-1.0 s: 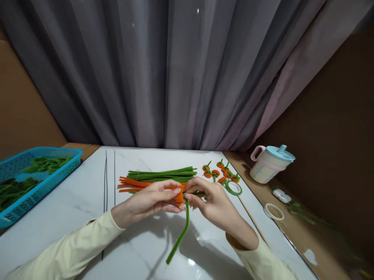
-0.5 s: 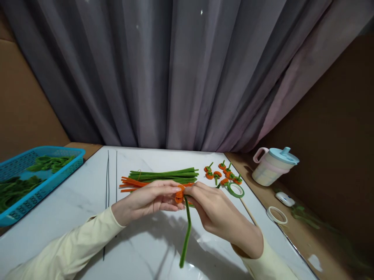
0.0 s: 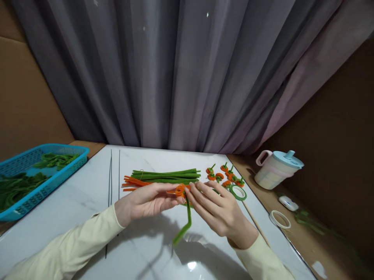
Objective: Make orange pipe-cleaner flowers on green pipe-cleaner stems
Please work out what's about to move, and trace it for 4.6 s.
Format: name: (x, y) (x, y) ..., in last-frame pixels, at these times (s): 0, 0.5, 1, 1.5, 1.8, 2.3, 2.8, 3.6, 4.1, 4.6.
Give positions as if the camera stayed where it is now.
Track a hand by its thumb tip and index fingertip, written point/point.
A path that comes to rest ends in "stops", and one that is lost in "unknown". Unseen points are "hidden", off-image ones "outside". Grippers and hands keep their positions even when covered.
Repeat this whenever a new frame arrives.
orange pipe-cleaner flower on green stem: (183, 194) (184, 195) (184, 205) (185, 208) (184, 206) (184, 202) (185, 194) (182, 192) (183, 194) (183, 190)
left hand: (178, 186)/(185, 189) (180, 187)/(188, 189) (185, 200)/(184, 205) (188, 207)/(193, 212) (188, 212)/(195, 204) (184, 210)/(192, 199) (183, 196)/(185, 190) (181, 189)/(179, 191) (182, 195)/(180, 203) (181, 190)/(178, 195)
right hand: (199, 204)/(186, 194) (200, 203)/(188, 196) (194, 206)/(191, 216) (185, 207)/(198, 219) (186, 205)/(194, 212) (184, 203)/(181, 209) (186, 193)/(183, 195) (196, 201)/(181, 187) (199, 203)/(179, 195) (188, 198)/(185, 197)

